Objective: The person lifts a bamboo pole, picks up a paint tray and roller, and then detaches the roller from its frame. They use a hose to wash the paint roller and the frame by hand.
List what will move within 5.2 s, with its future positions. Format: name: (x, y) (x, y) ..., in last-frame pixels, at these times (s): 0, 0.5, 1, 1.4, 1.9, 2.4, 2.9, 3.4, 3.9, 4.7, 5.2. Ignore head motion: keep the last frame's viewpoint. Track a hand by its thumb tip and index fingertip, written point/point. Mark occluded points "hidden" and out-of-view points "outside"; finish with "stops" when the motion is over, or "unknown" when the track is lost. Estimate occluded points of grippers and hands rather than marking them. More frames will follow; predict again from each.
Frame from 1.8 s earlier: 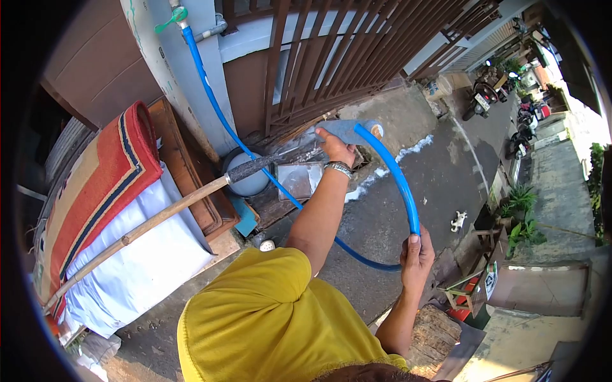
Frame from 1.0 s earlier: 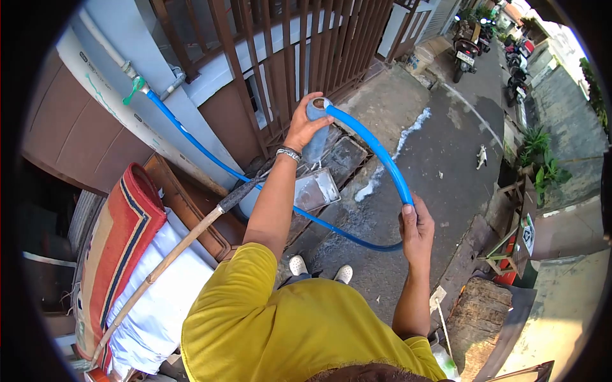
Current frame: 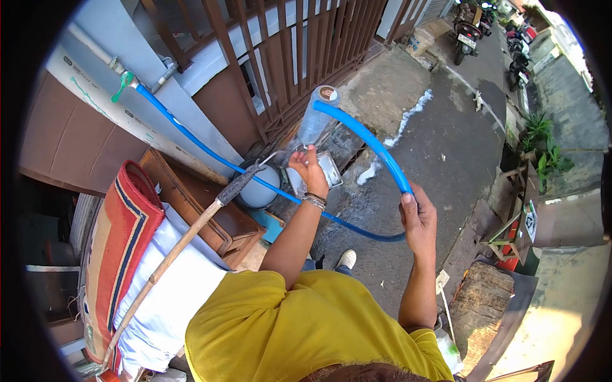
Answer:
blue water hose: (339, 222) (357, 235) (352, 231) (348, 230) (347, 232) (350, 234) (347, 230) (349, 232) (343, 228) (344, 217) (352, 209)
blue paint roller sleeve: (317, 117) (323, 111) (323, 112) (324, 109) (323, 111) (324, 111) (324, 112) (324, 101) (319, 102) (318, 109) (313, 111)
left hand: (311, 144)/(297, 146) (285, 127)/(303, 126) (289, 137)/(305, 124) (292, 122)/(305, 124) (288, 136)/(307, 135) (294, 131)/(307, 125) (295, 137)/(312, 131) (339, 107)/(304, 89) (337, 106)/(313, 90) (336, 120)/(306, 102) (328, 135)/(312, 124)
right hand: (405, 193)/(400, 186) (411, 196)/(406, 187) (405, 192)/(403, 182) (399, 192)/(402, 183) (398, 192)/(402, 184) (402, 197)/(404, 188) (398, 196)/(401, 186) (420, 199)/(420, 187) (414, 190)/(413, 178) (411, 194)/(409, 185) (406, 208)/(406, 200)

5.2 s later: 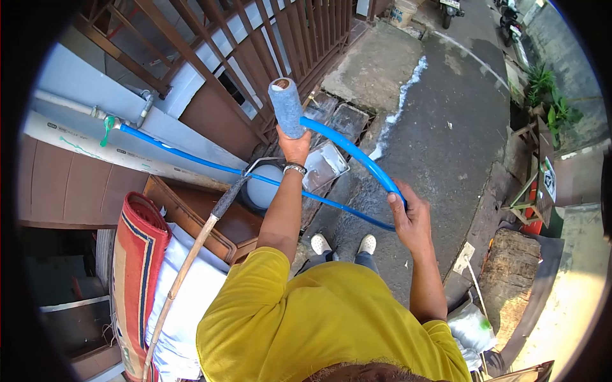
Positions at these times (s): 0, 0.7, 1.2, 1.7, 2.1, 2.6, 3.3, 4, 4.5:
blue water hose: (330, 203) (326, 207) (327, 205) (310, 210) (302, 206) (309, 179) (288, 193) (290, 207) (291, 216)
left hand: (308, 128)/(289, 120) (308, 130)/(299, 121) (309, 129)/(299, 120) (309, 125)/(280, 110) (305, 99)/(273, 79) (290, 85)/(277, 76) (263, 90)/(264, 75) (271, 99)/(267, 81) (270, 145)/(266, 132)
right hand: (389, 193)/(390, 184) (381, 197)/(382, 188) (380, 195)/(382, 187) (394, 189)/(394, 180) (395, 181)/(395, 172) (408, 146)/(401, 145) (377, 169)/(371, 166) (380, 176)/(371, 171) (342, 173)/(333, 167)

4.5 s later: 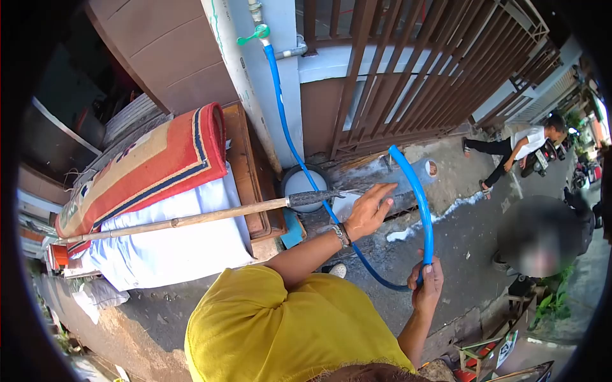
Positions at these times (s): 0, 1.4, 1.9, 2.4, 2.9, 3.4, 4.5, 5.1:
blue water hose: (363, 261) (382, 267) (355, 253) (351, 251) (345, 245) (361, 231) (347, 225) (352, 207)
roller frame on bamboo pole: (232, 212) (232, 212) (232, 212) (232, 212) (232, 212) (247, 209) (239, 214) (239, 214)
left hand: (391, 199)/(393, 184) (424, 198)/(429, 194) (424, 249)/(427, 257) (411, 247)/(417, 259) (406, 237)/(412, 247) (397, 238)/(398, 246) (383, 208)/(391, 219) (382, 200)/(387, 208)
right hand: (428, 264)/(420, 252) (451, 288)/(444, 275) (443, 215)/(425, 205) (427, 187)/(419, 186) (430, 196)/(436, 187) (400, 177)/(430, 168) (392, 249)/(398, 227) (400, 238)/(410, 210)

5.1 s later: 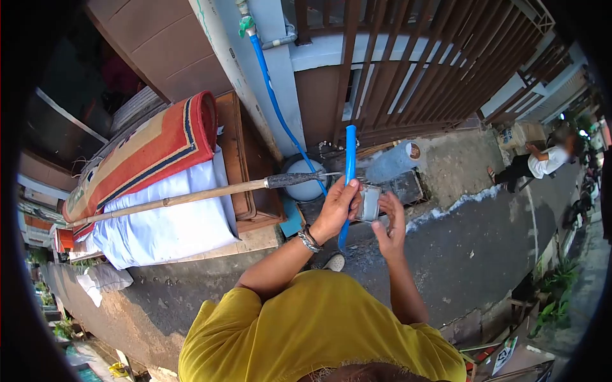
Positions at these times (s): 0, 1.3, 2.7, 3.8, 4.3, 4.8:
blue water hose: (322, 187) (321, 192) (364, 193) (363, 192) (372, 183) (352, 189)
roller frame on bamboo pole: (215, 193) (215, 193) (226, 193) (228, 194) (229, 195) (231, 199)
left hand: (353, 180)/(361, 190) (231, 32)/(239, 33) (367, 180)/(363, 171) (368, 170)/(373, 171) (369, 164)/(377, 166) (374, 164)/(378, 162)
right hand: (374, 223)/(389, 194) (397, 189)/(391, 190) (389, 158)/(417, 146) (396, 157)/(412, 144) (398, 166)/(405, 144) (408, 183)/(395, 162)

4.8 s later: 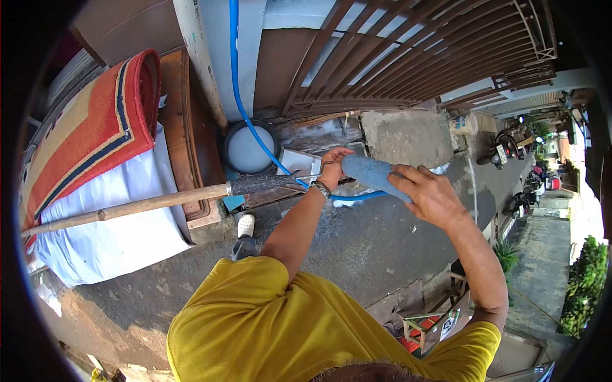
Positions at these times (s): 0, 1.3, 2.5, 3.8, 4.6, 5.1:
blue water hose: (339, 198) (319, 212) (365, 187) (376, 167) (334, 168) (305, 134)
blue paint roller sleeve: (377, 176) (384, 165) (406, 176) (396, 189) (371, 205) (375, 205)
roller frame on bamboo pole: (180, 198) (173, 206) (236, 228) (249, 226) (245, 219) (119, 280)
left hand: (347, 152)/(352, 150) (382, 106)/(368, 110) (415, 153)/(420, 137) (422, 172)/(420, 147) (412, 169)/(416, 151) (412, 177)/(423, 169)
right hand: (404, 198)/(396, 174) (416, 197)/(408, 171) (406, 178)/(414, 140) (400, 175)/(406, 146) (366, 207)/(380, 189) (370, 204)/(384, 181)

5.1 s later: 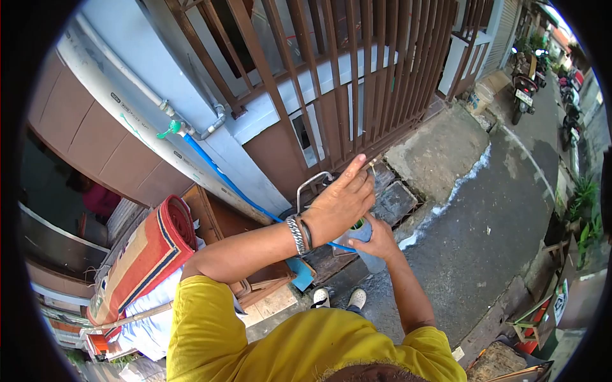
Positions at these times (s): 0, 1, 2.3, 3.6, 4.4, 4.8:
blue water hose: (270, 215) (322, 239) (252, 303) (311, 318) (300, 339) (295, 328)
blue paint roller sleeve: (364, 241) (395, 273) (301, 340) outside outside (260, 379)
roller frame on bamboo pole: (164, 308) (188, 289) (198, 271) stops
left hand: (352, 206)/(360, 194) (340, 202)/(352, 197) (312, 350)/(310, 320) outside/(301, 366) outside/(257, 375) (248, 381)/(250, 370)
right hand: (350, 243)/(359, 218) (386, 270)/(397, 258) (306, 331)/(307, 313) (319, 373)/(309, 361) outside/(300, 380) outside

